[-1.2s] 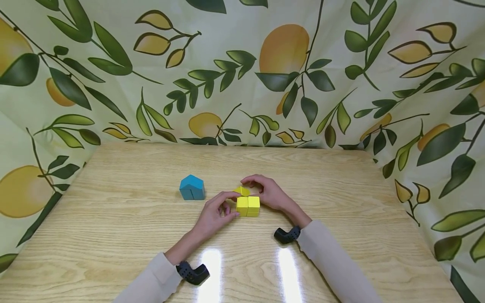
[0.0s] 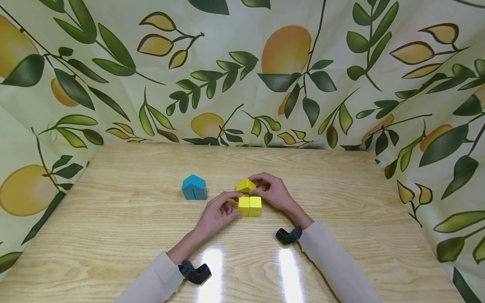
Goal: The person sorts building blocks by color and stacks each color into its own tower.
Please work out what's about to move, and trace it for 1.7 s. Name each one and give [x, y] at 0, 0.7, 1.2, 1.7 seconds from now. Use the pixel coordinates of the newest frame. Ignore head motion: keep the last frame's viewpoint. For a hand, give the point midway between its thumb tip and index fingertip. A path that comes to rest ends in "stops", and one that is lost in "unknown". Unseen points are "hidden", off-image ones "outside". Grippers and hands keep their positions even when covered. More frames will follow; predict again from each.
yellow triangular block: [246, 185] [252, 179] [251, 195] [250, 199]
right hand: [251, 187] [258, 180] [257, 197] [257, 201]

